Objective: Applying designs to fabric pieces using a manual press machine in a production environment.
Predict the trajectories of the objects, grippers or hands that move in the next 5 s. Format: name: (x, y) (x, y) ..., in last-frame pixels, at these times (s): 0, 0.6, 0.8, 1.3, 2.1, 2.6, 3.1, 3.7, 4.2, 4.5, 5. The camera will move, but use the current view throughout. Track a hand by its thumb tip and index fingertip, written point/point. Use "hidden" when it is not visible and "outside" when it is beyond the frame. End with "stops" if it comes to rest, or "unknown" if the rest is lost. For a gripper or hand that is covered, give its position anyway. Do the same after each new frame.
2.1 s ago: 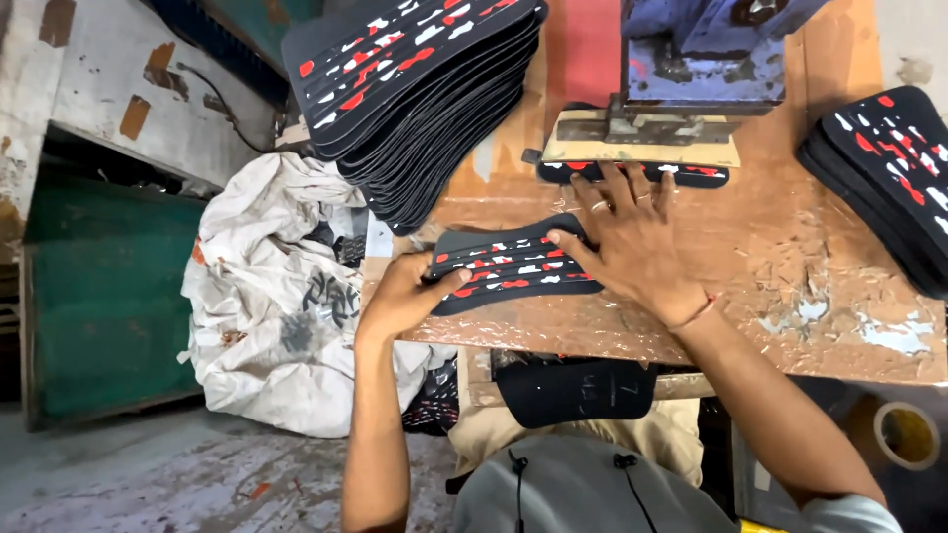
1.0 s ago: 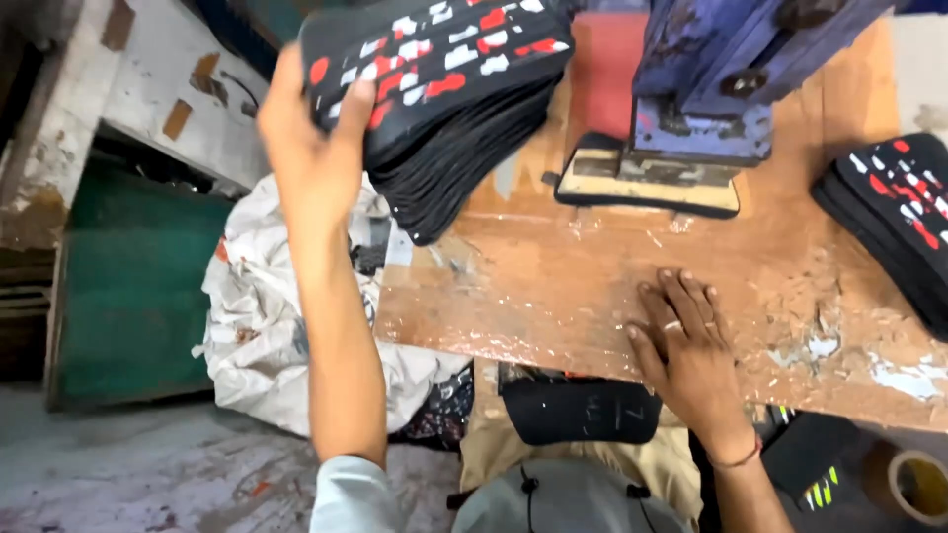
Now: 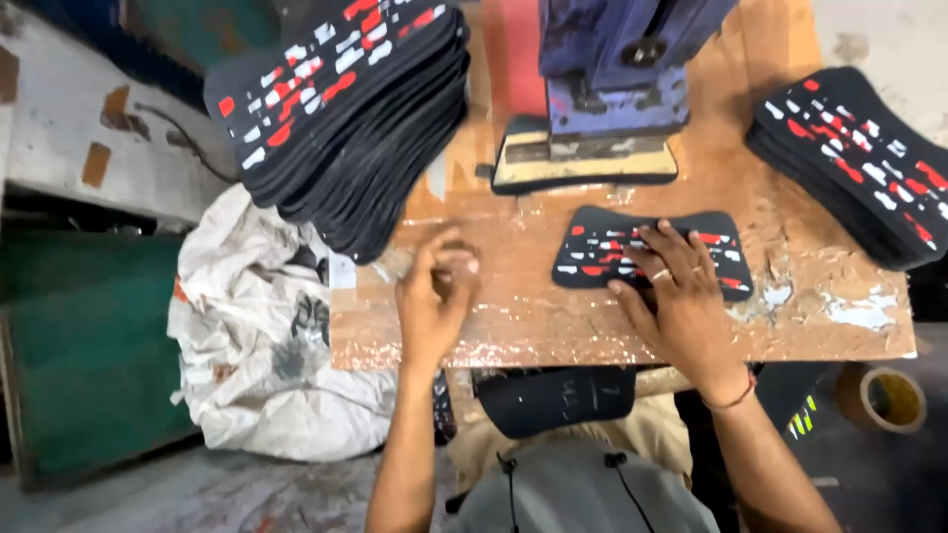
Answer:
black fabric piece with red and white print: (585, 169) (582, 185) (470, 282) (482, 285) (352, 119) (321, 69) stops
black fabric piece with red and white print: (652, 256) (648, 256) (683, 216) (583, 166) (588, 162) (588, 162) (588, 162) (596, 153) (491, 295) stops
black fabric piece with red and white print: (862, 155) (862, 155) (862, 155) (862, 155) (862, 155) (844, 137) (649, 240) (634, 245) (573, 166) (571, 167) (585, 165)
left hand: (469, 267)/(454, 233) (507, 205)/(505, 187) (403, 331)/(405, 312) (429, 298)/(429, 296) (272, 176)/(270, 173) (460, 258)/(448, 232) (472, 250)/(458, 225) (513, 181)/(513, 148) (442, 297)/(444, 294) stops
right hand: (614, 286)/(630, 251) (585, 340)/(608, 276) (603, 298)/(643, 227) (518, 242)/(535, 182) (590, 307)/(597, 263) (821, 191)/(855, 166) (617, 279)/(630, 242) (587, 328)/(606, 269) (540, 243)/(549, 178) (543, 264)/(545, 200) (591, 314)/(599, 263)

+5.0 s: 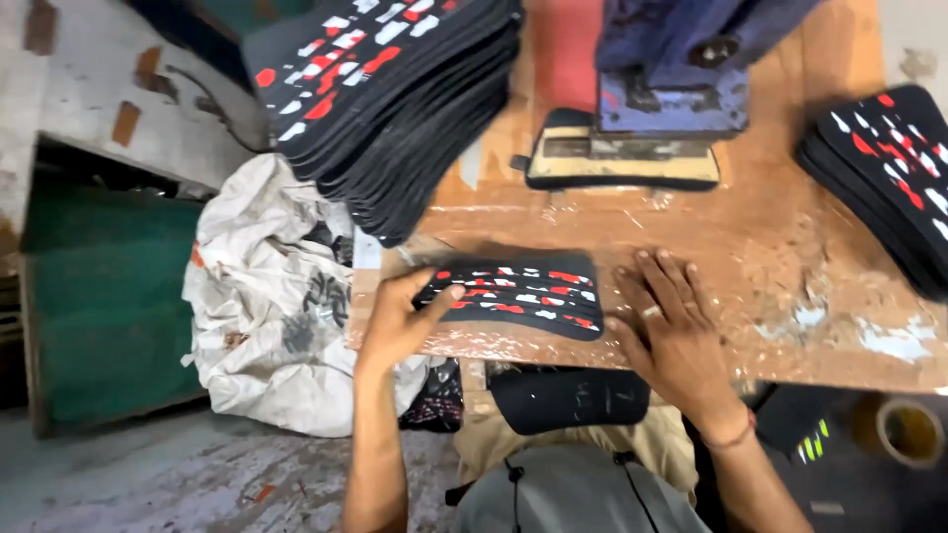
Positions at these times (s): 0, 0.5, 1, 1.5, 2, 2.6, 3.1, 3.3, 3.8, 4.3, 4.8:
black fabric piece with red and white print: (511, 295) (354, 60) (354, 60) (354, 60) (354, 60) (354, 60) (354, 60) (354, 60) (354, 60) hidden hidden
black fabric piece with red and white print: (622, 167) (622, 167) (622, 167) (622, 167) (622, 167) (491, 302) (499, 294) (501, 294) (387, 105) (348, 67) (348, 67)
black fabric piece with red and white print: (892, 160) (804, 209) (673, 266) (667, 273) (698, 261) (646, 170) (609, 175) stops
black fabric piece with red and white print: hidden (884, 180) (884, 180) (884, 180) (884, 180) (884, 180) (884, 180) (884, 180) (884, 180) (852, 167) (671, 261)
left hand: (463, 295)/(461, 285) (292, 125)/(183, 76) (504, 256)/(493, 225) (541, 182)/(524, 145) (529, 208)/(519, 174) (444, 305)/(447, 296) (452, 292)/(453, 283) (453, 292)/(455, 281) (313, 154)/(297, 134) (473, 260)/(465, 229) (484, 261)/(477, 231)
right hand: (610, 321)/(622, 271) (798, 248)/(805, 201) (623, 293)/(642, 249) (626, 297)/(643, 256) (619, 339)/(650, 275) (573, 241)/(600, 171) (570, 281)/(581, 221) (601, 322)/(613, 266) (608, 322)/(620, 275) (830, 220)/(878, 186) (646, 291)/(666, 253)

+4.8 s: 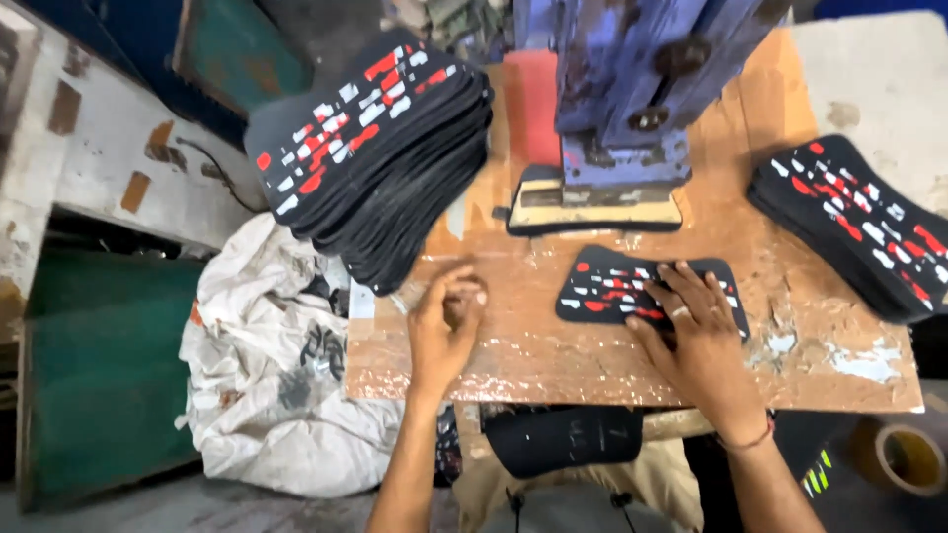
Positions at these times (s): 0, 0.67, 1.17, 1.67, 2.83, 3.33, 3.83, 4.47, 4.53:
black fabric piece with red and white print: (594, 213) (599, 220) (488, 307) (477, 307) (294, 150) stops
black fabric piece with red and white print: (652, 293) (646, 297) (594, 207) stops
black fabric piece with red and white print: (859, 219) (859, 219) (859, 219) hidden (675, 296) (670, 300) (657, 293) (637, 294) (635, 296)
left hand: (478, 299)/(470, 271) (525, 239)/(523, 220) (439, 326)/(442, 324) (431, 328)/(433, 322) (448, 56)/outside unknown
right hand: (634, 323)/(650, 286) (600, 371)/(621, 316) (542, 282)/(555, 220) (598, 340)/(603, 293) (636, 321)/(653, 282) (640, 319)/(650, 282) (629, 307)/(637, 271) (625, 311)/(632, 280) (624, 312)/(631, 280)

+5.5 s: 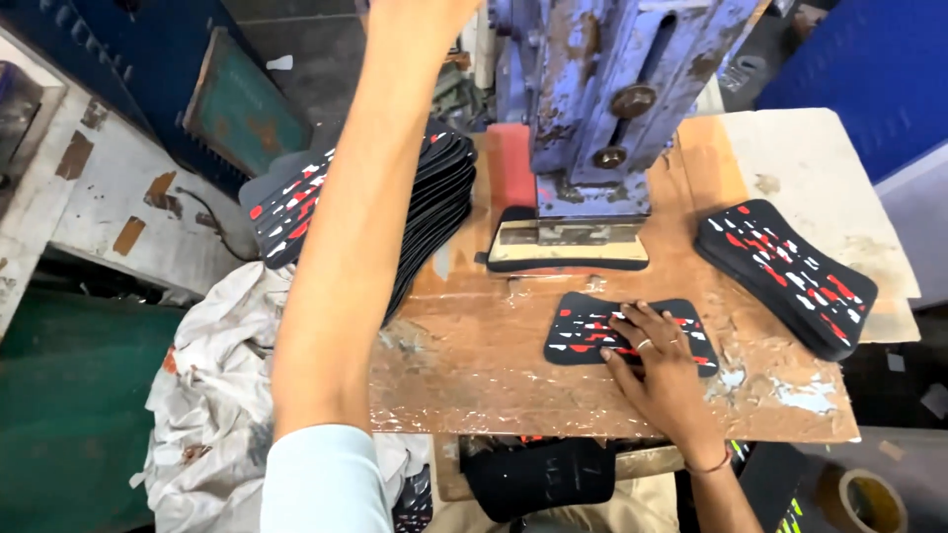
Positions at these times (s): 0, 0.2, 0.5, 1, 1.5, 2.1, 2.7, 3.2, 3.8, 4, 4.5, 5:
black fabric piece with red and white print: (567, 253) (567, 253) (567, 253) (484, 343) (467, 376) (353, 163) (373, 154) (357, 203) stops
black fabric piece with red and white print: (631, 335) (634, 335) (622, 334) (622, 328) (553, 264) (554, 262) (554, 262) (554, 262) (554, 262) (552, 277) (465, 381) (468, 382)
black fabric piece with red and white print: (789, 271) (789, 271) (789, 271) (789, 271) (789, 271) (789, 271) (688, 295) (628, 353) (627, 347) (626, 345) (561, 271) (559, 272)
right hand: (607, 355)/(615, 322) (607, 357)/(615, 325) (600, 356)/(607, 325) (566, 407)/(585, 347) (501, 325)/(517, 275) (569, 389)/(573, 345) (692, 329)/(689, 301) (596, 372)/(608, 336) (590, 372)/(603, 334) (568, 418)/(585, 360) (507, 335)/(519, 280) (559, 389)/(562, 341)

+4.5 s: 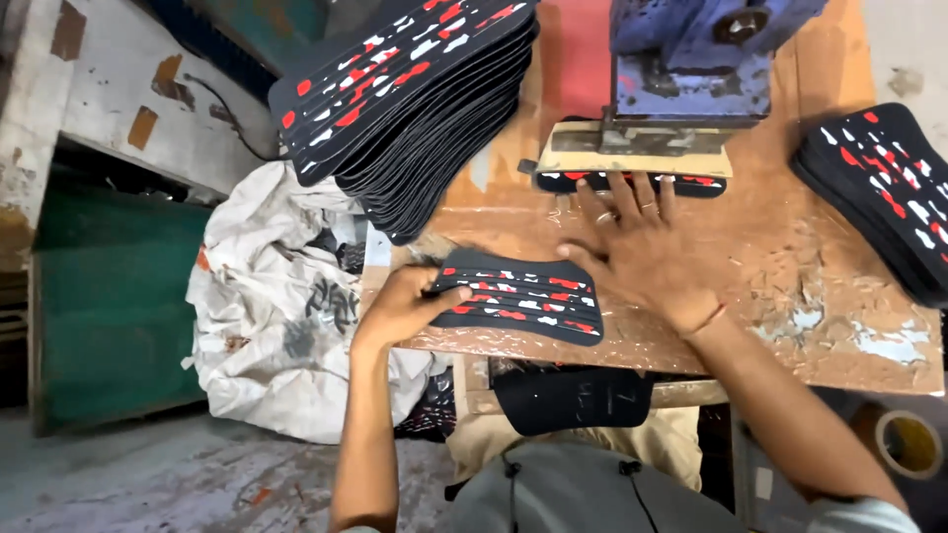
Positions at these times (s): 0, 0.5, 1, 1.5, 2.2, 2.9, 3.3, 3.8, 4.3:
black fabric piece with red and white print: (515, 296) (516, 296) (367, 30) (384, 68) (384, 68) (384, 68) (384, 68) (384, 68) hidden
black fabric piece with red and white print: (631, 172) (629, 174) (629, 174) (629, 174) (629, 174) (504, 279) (516, 280) (511, 276) (385, 28)
black fabric piece with red and white print: (889, 178) (889, 178) (923, 169) (695, 262) (683, 269) (661, 176) (627, 176) (624, 168) (624, 168)
left hand: (466, 295)/(465, 295) (467, 297)/(470, 289) (332, 101)/(288, 59) (525, 250)/(510, 208) (560, 185)/(543, 140) (446, 293)/(446, 287) (461, 284)/(464, 278) (455, 284)/(459, 275) (308, 71)/outside
right hand: (564, 246)/(586, 181) (619, 312)/(632, 259) (867, 226)/outside (662, 295)/(694, 245) (663, 289)/(679, 252) (595, 252)/(628, 184) (544, 250)/(565, 187) (596, 286)/(603, 231) (629, 324)/(641, 274)

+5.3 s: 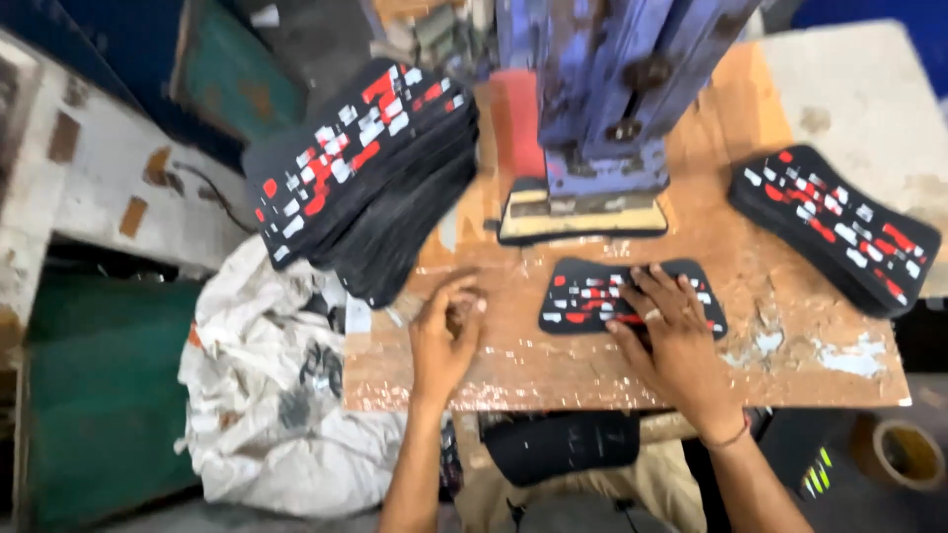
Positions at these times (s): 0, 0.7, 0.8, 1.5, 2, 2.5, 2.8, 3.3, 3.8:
black fabric piece with red and white print: (582, 224) (581, 239) (506, 273) (479, 335) (479, 339) (311, 143) stops
black fabric piece with red and white print: (631, 299) (633, 303) (654, 304) (585, 219) stops
black fabric piece with red and white print: (838, 222) (838, 222) (838, 222) (838, 222) (838, 222) (810, 194) (652, 260) (680, 293) (644, 309)
left hand: (478, 305)/(470, 278) (507, 261)/(504, 230) (460, 314)/(459, 272) (433, 346)/(436, 338) (424, 348)/(422, 336) (282, 258)/(242, 249) (472, 288)/(460, 265) (498, 276)/(479, 243) (521, 239)/(518, 220)
right hand: (613, 326)/(626, 290) (576, 386)/(594, 323) (588, 386)/(610, 320) (545, 316)/(548, 260) (591, 361)/(599, 316) (725, 270)/(772, 222) (670, 304)/(683, 277) (635, 326)/(648, 300) (603, 355)/(614, 315)

